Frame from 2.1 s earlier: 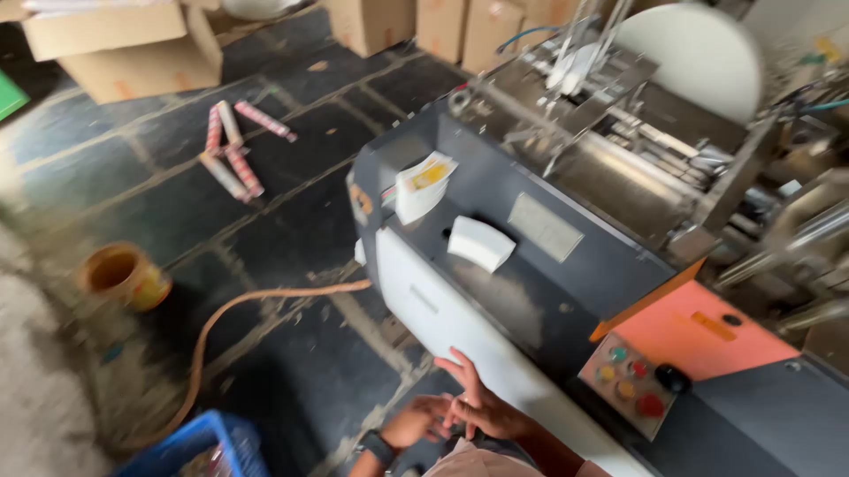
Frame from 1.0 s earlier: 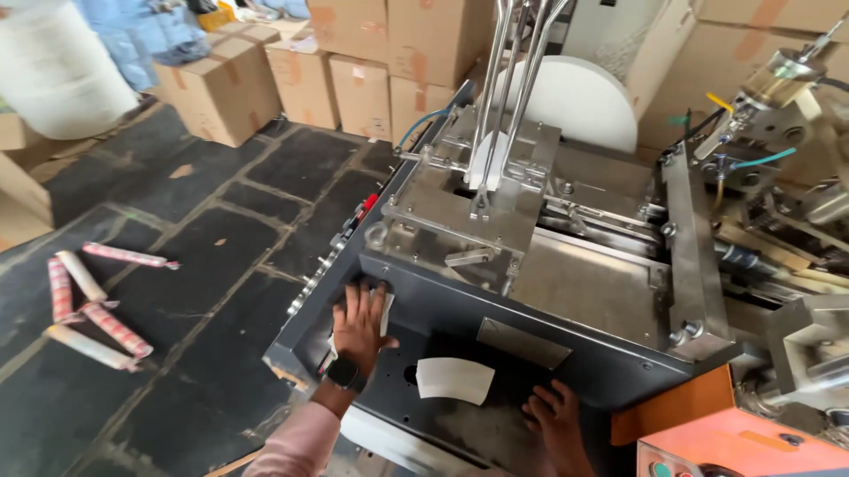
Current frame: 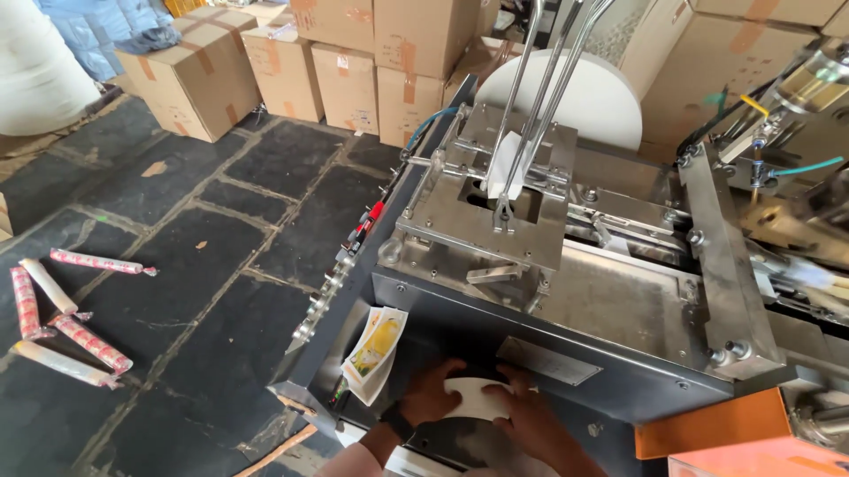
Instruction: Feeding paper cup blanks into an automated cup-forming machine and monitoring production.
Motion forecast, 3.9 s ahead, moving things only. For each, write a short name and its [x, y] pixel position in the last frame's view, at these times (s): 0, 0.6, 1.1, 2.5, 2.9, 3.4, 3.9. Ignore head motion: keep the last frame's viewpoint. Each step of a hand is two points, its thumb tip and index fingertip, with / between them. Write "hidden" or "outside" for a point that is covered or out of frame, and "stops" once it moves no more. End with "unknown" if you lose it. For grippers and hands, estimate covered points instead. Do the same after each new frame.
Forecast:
stack of white paper cup blanks: [476, 397] [473, 388] [591, 356] [470, 403] [467, 405] [579, 372] [480, 399]
left hand: [458, 394]/[462, 366] [453, 398]/[458, 375] [575, 362]/[579, 338] [478, 382]/[489, 374] [460, 430]/[463, 389] [551, 376]/[579, 336] [455, 407]/[469, 374]
right hand: [495, 426]/[488, 387] [479, 401]/[474, 376] [598, 385]/[598, 332] [531, 418]/[561, 400] [477, 420]/[465, 395] [594, 401]/[587, 348] [482, 416]/[482, 379]

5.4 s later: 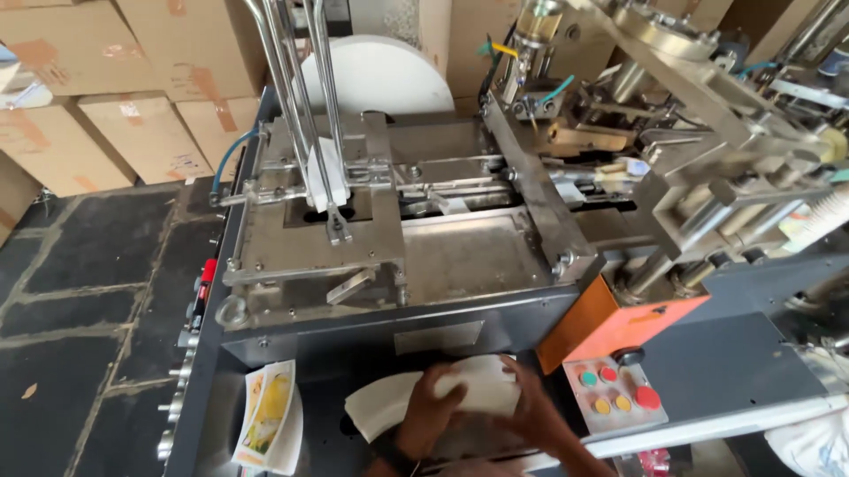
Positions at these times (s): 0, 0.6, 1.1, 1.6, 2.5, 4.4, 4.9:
stack of white paper cup blanks: [478, 386] [397, 387] [395, 402] [411, 384] [473, 289] [402, 389] [428, 358]
left hand: [466, 382]/[462, 370] [416, 381]/[401, 355] [382, 430]/[373, 391] [397, 403]/[390, 377] [454, 307]/[459, 277] [397, 425]/[392, 408] [423, 373]/[415, 339]
right hand: [494, 412]/[492, 362] [459, 388]/[469, 355] [419, 416]/[396, 395] [421, 386]/[406, 363] [491, 304]/[473, 272] [412, 406]/[398, 398] [453, 371]/[430, 337]

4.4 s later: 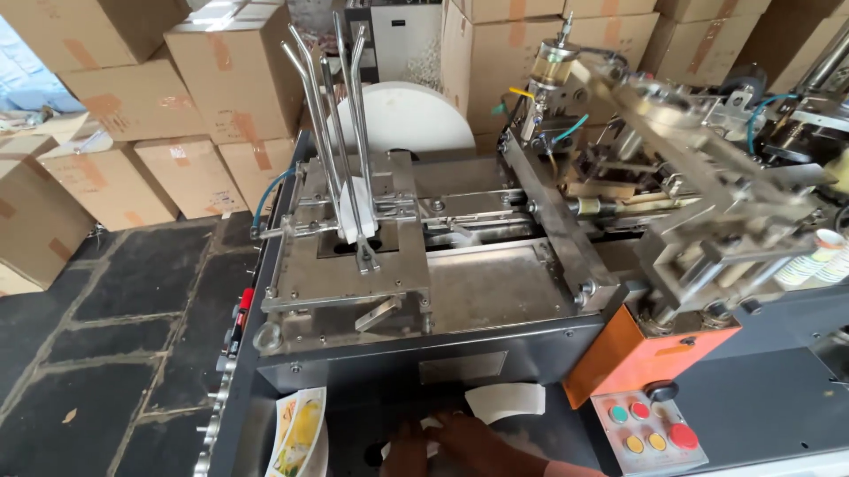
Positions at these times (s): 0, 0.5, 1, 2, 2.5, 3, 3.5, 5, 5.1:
stack of white paper cup blanks: [430, 432] [458, 397] [518, 349] [502, 441] [427, 451] [430, 457] [426, 464] [496, 407] [494, 428]
left hand: [425, 471]/[419, 452] [454, 412]/[446, 377] [497, 373]/[496, 335] [484, 438]/[474, 427] [422, 443]/[408, 411] outside/[407, 439] outside/[410, 451] [487, 413]/[476, 389] [478, 426]/[472, 415]
right hand: [441, 449]/[427, 440] [483, 412]/[460, 376] [531, 372]/[521, 327] [512, 446]/[519, 416] [472, 454]/[469, 412] [499, 418]/[479, 388] [437, 476]/[423, 461] [523, 418]/[508, 384] [512, 444]/[513, 389]

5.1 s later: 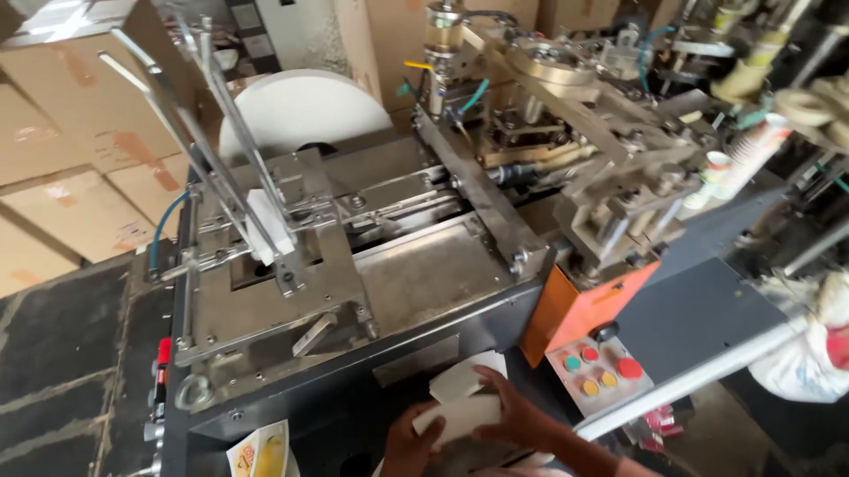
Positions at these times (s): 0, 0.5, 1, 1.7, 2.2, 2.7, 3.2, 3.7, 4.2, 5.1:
stack of white paper cup blanks: [459, 416] [467, 391] [418, 443] [403, 462] [439, 331] [435, 312] [460, 426] [404, 457] [404, 469] [425, 315]
left hand: [443, 417]/[436, 406] [453, 400]/[448, 389] [403, 404]/[397, 401] outside/[386, 462] [423, 355]/[415, 322] [420, 341]/[422, 315] [450, 422]/[441, 412] [406, 470]/[382, 438] outside/[390, 455] [415, 339]/[408, 306]
right hand: [478, 429]/[470, 375] [481, 394]/[482, 362] [461, 396]/[462, 357] outside/[403, 461] [462, 342]/[437, 307] [459, 324]/[440, 302] [468, 423]/[468, 386] [427, 467]/[422, 430] outside/[397, 466] [450, 331]/[427, 294]

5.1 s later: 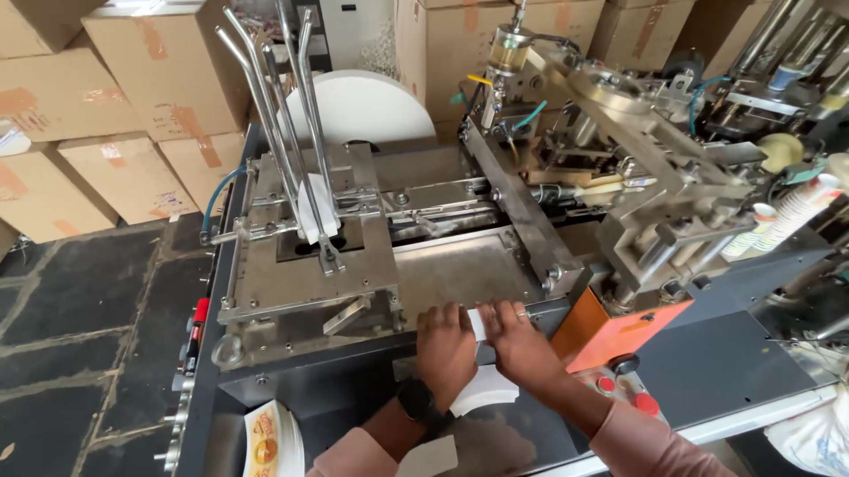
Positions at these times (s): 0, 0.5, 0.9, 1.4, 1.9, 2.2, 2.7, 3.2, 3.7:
stack of white paper cup blanks: [476, 323] [479, 379] [484, 404] [435, 457] outside [457, 365] [463, 326] [478, 436] [473, 399]
left hand: [463, 346]/[460, 312] [480, 391]/[473, 369] [475, 417]/[455, 395] outside/[408, 448] outside/[429, 466] [438, 387]/[440, 345] [446, 342]/[452, 315] [461, 429]/[457, 419] [440, 399]/[412, 394]
right hand: [499, 344]/[481, 303] [511, 399]/[492, 364] [494, 411]/[503, 375] outside/[437, 446] outside/[440, 473] [479, 383]/[460, 346] [485, 333]/[468, 305] [496, 440]/[500, 401] [491, 397]/[510, 371]

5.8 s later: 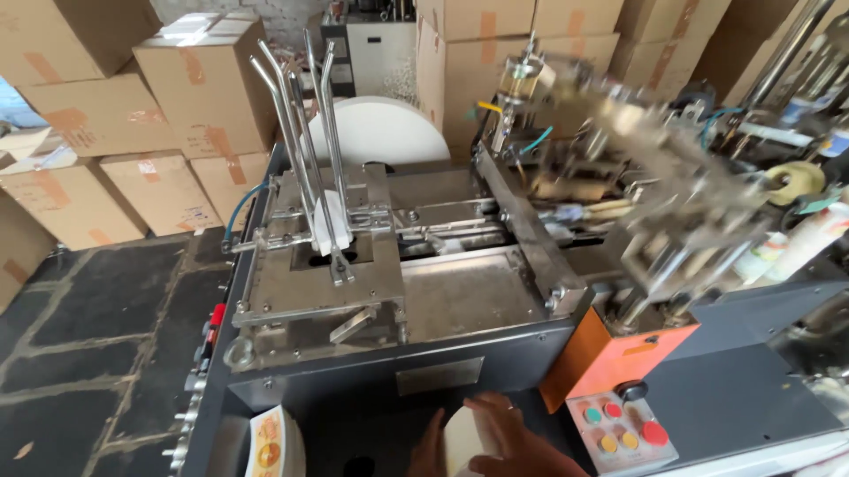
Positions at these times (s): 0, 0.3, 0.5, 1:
stack of white paper cup blanks: [464, 440] [468, 441] [463, 445] [290, 42]
right hand: [472, 471]/[466, 399] [482, 476]/[478, 402] [486, 473]/[488, 397] [492, 434]/[501, 406]

